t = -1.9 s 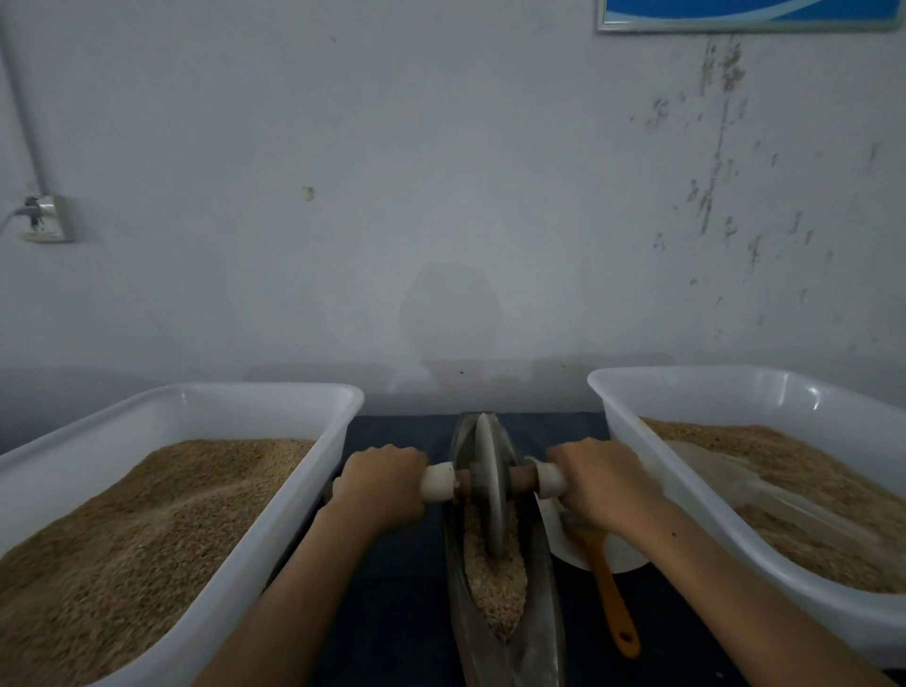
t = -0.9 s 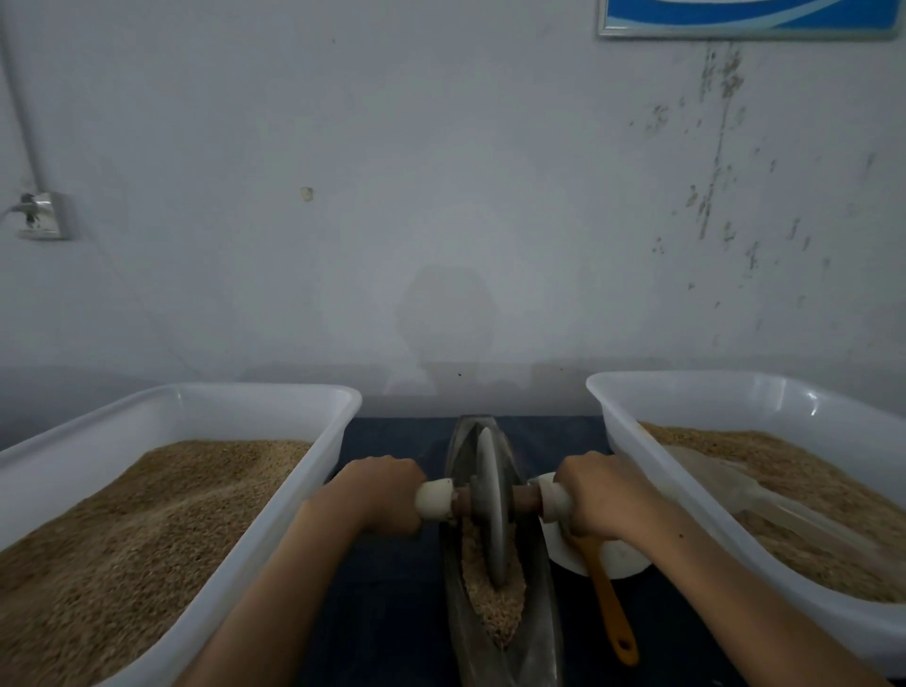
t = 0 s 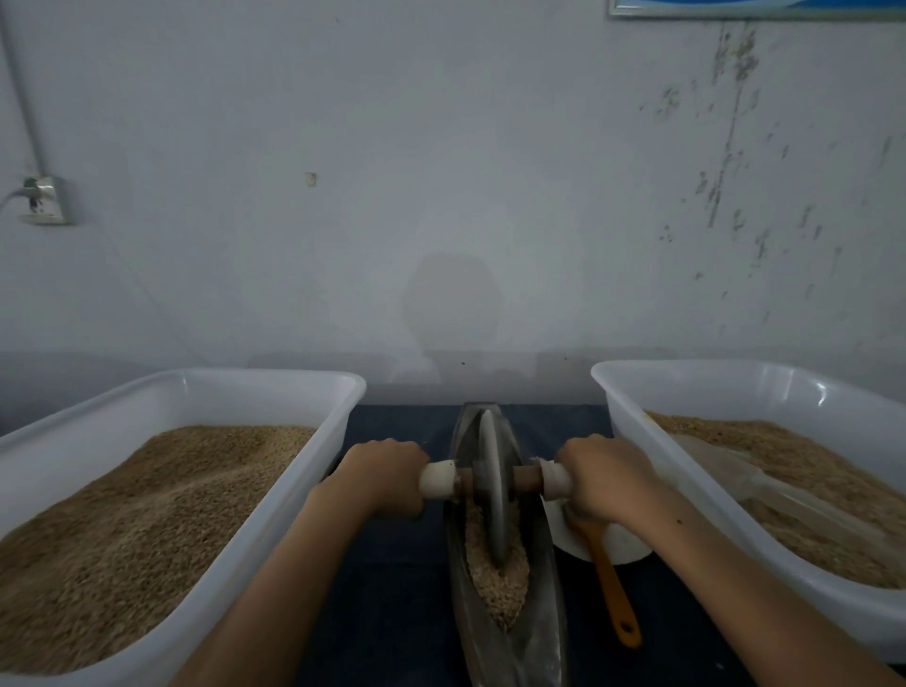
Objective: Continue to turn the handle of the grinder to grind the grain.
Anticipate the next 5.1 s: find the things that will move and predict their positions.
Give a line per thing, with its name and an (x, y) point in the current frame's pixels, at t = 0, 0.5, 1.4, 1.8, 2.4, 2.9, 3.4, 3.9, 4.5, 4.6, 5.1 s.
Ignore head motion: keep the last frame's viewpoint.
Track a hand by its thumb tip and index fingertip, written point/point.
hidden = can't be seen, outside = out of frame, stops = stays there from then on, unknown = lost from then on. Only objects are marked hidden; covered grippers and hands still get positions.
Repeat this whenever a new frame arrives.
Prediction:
left hand: (419, 505)/(421, 474) (421, 484)/(423, 460) (425, 479)/(424, 454) (420, 512)/(420, 479) (424, 475)/(425, 453) (419, 513)/(419, 484) (425, 477)/(428, 452) (435, 482)/(437, 457) (411, 523)/(418, 495) (411, 522)/(415, 493) (421, 497)/(423, 468)
right hand: (573, 487)/(565, 478) (568, 468)/(562, 469) (562, 467)/(557, 461) (575, 502)/(568, 489) (560, 468)/(557, 464) (565, 485)/(560, 481) (564, 478)/(558, 472) (560, 488)/(553, 487) (569, 502)/(563, 496) (568, 496)/(563, 495) (538, 461)/(526, 452)

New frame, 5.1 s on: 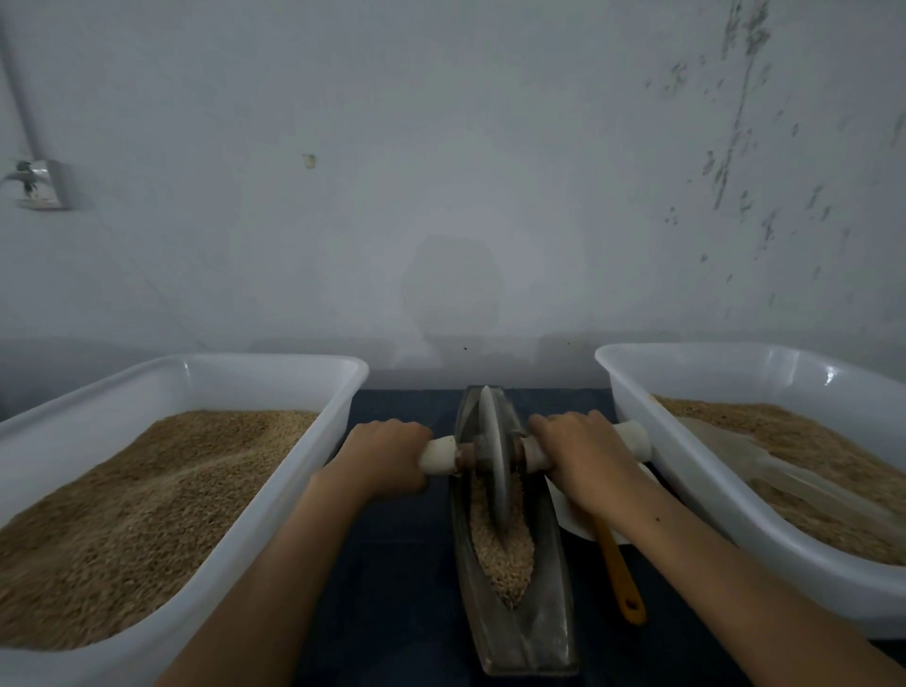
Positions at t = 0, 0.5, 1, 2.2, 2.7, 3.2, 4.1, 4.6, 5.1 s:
left hand: (425, 480)/(426, 450) (423, 490)/(425, 459) (420, 498)/(422, 465) (430, 490)/(433, 462) (434, 470)/(438, 439) (435, 467)/(436, 440) (431, 481)/(432, 450) (429, 490)/(433, 455) (433, 452)/(432, 432)
right hand: (542, 443)/(530, 435) (563, 480)/(533, 458) (565, 475)/(536, 460) (575, 481)/(555, 467) (570, 466)/(551, 452) (567, 457)/(547, 444) (570, 461)/(548, 451) (571, 474)/(549, 465) (565, 454)/(552, 445)

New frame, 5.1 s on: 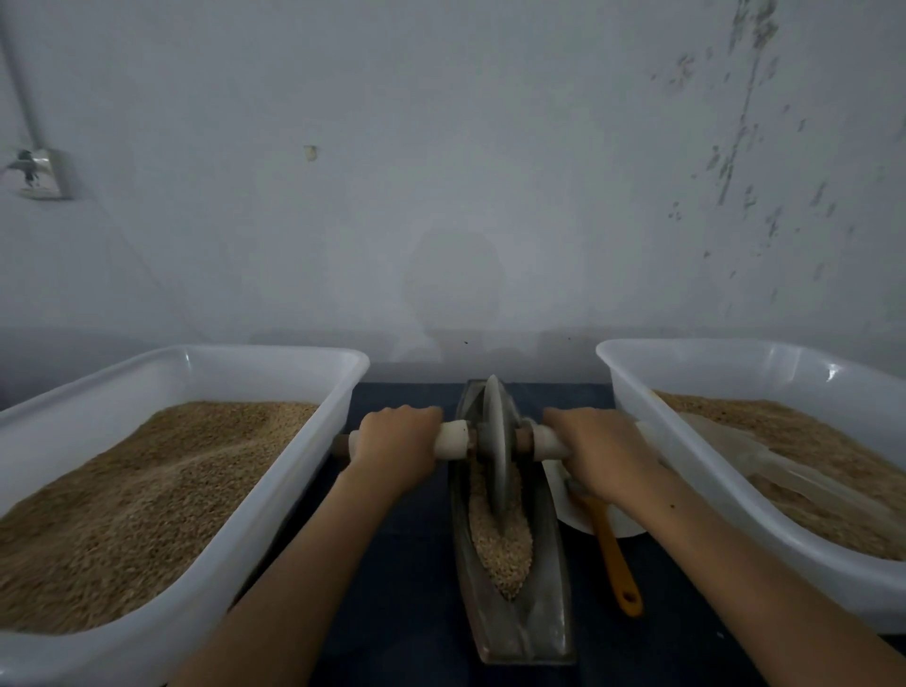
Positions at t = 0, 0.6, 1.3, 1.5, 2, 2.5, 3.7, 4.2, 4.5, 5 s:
metal grinding wheel with white handles: (497, 442) (500, 470) (499, 466) (496, 467) (493, 446) (498, 457) (497, 438) (497, 461) (498, 441) (501, 465)
left hand: (433, 445)/(432, 424) (424, 495)/(428, 475) (427, 497)/(432, 467) (426, 498)/(433, 470) (430, 457)/(433, 433) (428, 478)/(429, 450) (424, 438)/(427, 418) (413, 494)/(421, 462) (418, 444)/(422, 422) (416, 492)/(419, 454)
right hand: (565, 448)/(552, 439) (580, 488)/(559, 475) (579, 484)/(557, 471) (580, 482)/(555, 468) (558, 452)/(545, 437) (569, 471)/(551, 458) (562, 451)/(550, 434) (572, 471)/(554, 457) (566, 453)/(555, 443) (584, 491)/(563, 473)

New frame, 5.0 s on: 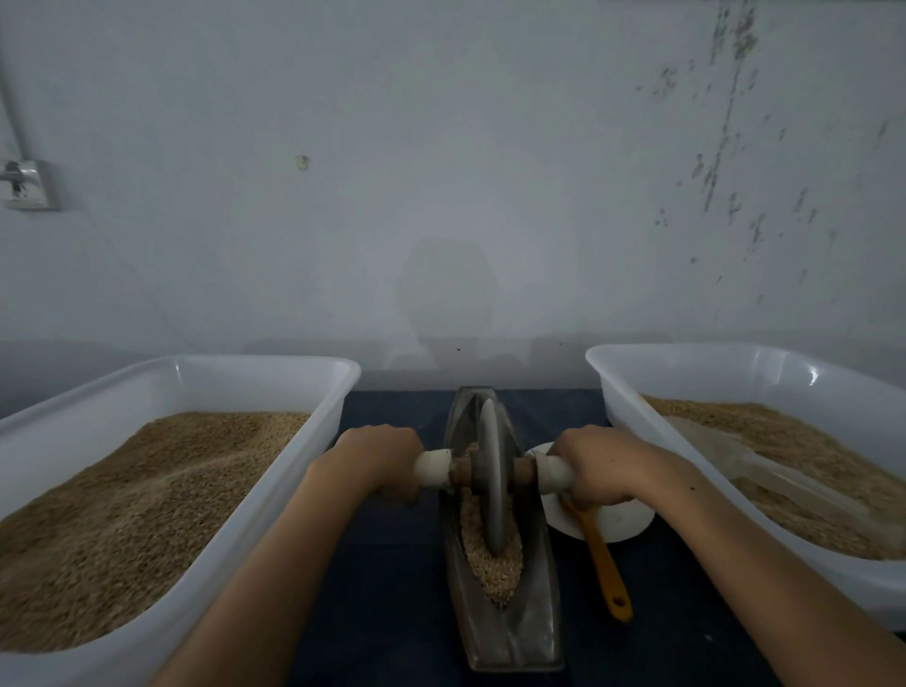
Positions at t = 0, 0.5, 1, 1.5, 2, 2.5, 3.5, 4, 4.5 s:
metal grinding wheel with white handles: (493, 472) (481, 448) (489, 465) (492, 457) (490, 451) (488, 471) (486, 473) (486, 446) (493, 474)
left hand: (409, 500)/(411, 463) (410, 464)/(413, 442) (409, 490)/(411, 461) (407, 469)/(410, 440) (409, 462)/(409, 437) (401, 508)/(406, 476) (401, 515)/(406, 495) (409, 448)/(414, 429) (403, 502)/(409, 473)
right hand: (574, 497)/(555, 479) (553, 448)/(538, 430) (568, 476)/(553, 464) (566, 479)/(552, 459) (562, 466)/(548, 451) (570, 480)/(553, 467) (570, 482)/(554, 469) (554, 461)/(544, 443) (577, 500)/(562, 484)

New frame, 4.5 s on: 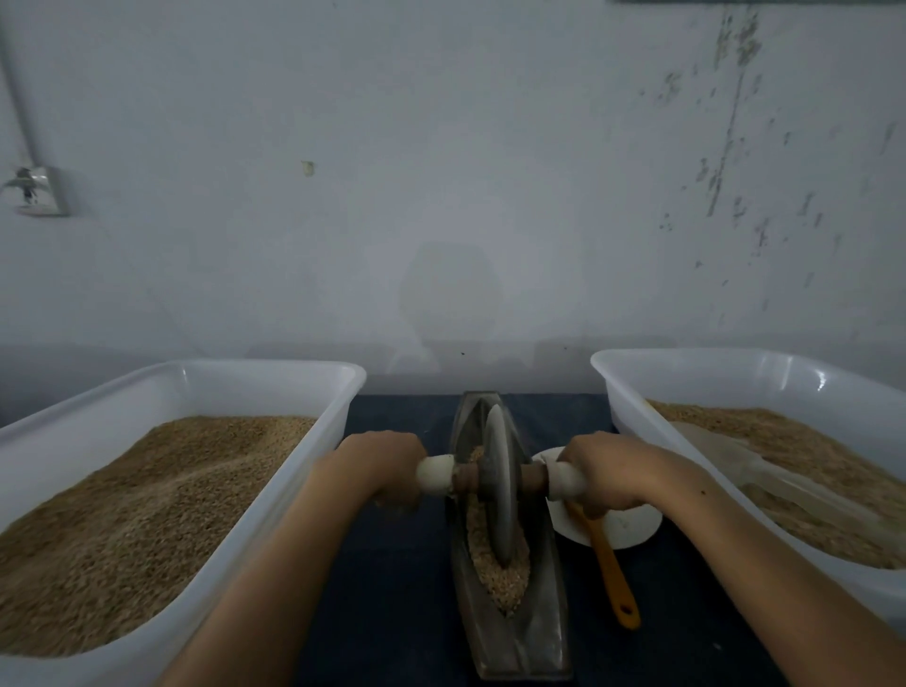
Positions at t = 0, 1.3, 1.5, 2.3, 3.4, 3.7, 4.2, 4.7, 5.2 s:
metal grinding wheel with white handles: (498, 479) (491, 448) (495, 461) (489, 453) (492, 480) (495, 456) (494, 476) (495, 449) (496, 475)
left hand: (408, 507)/(415, 477) (414, 453)/(415, 433) (409, 481)/(410, 450) (408, 466)/(414, 446) (399, 520)/(404, 499) (413, 465)/(417, 442) (401, 513)/(405, 484) (411, 451)/(417, 436) (405, 513)/(408, 493)
right hand: (583, 506)/(568, 490) (560, 465)/(547, 442) (573, 483)/(557, 461) (562, 460)/(551, 441) (580, 486)/(564, 474) (570, 473)/(559, 460) (577, 486)/(563, 471) (564, 462)/(553, 448) (581, 488)/(561, 476)

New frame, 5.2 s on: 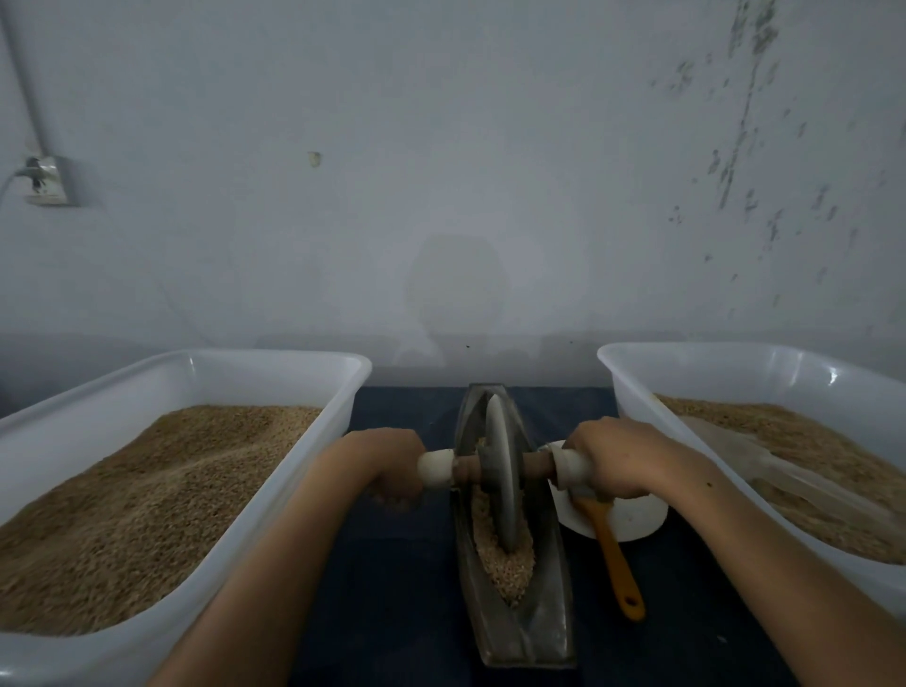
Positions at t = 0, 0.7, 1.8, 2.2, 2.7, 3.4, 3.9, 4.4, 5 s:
metal grinding wheel with white handles: (501, 467) (501, 456) (502, 470) (499, 443) (503, 470) (500, 456) (501, 446) (502, 467) (493, 445)
left hand: (410, 504)/(413, 484) (413, 477)/(418, 447) (411, 504)/(412, 480) (417, 448)/(419, 429) (409, 505)/(410, 489) (416, 479)/(416, 446) (419, 456)/(419, 431) (415, 497)/(416, 461) (416, 460)/(418, 437)
right hand: (586, 481)/(566, 469) (577, 481)/(566, 458) (597, 487)/(578, 471) (566, 456)/(558, 434) (588, 492)/(569, 473) (577, 476)/(567, 455) (570, 466)/(565, 447) (588, 486)/(573, 467) (570, 457)/(559, 437)

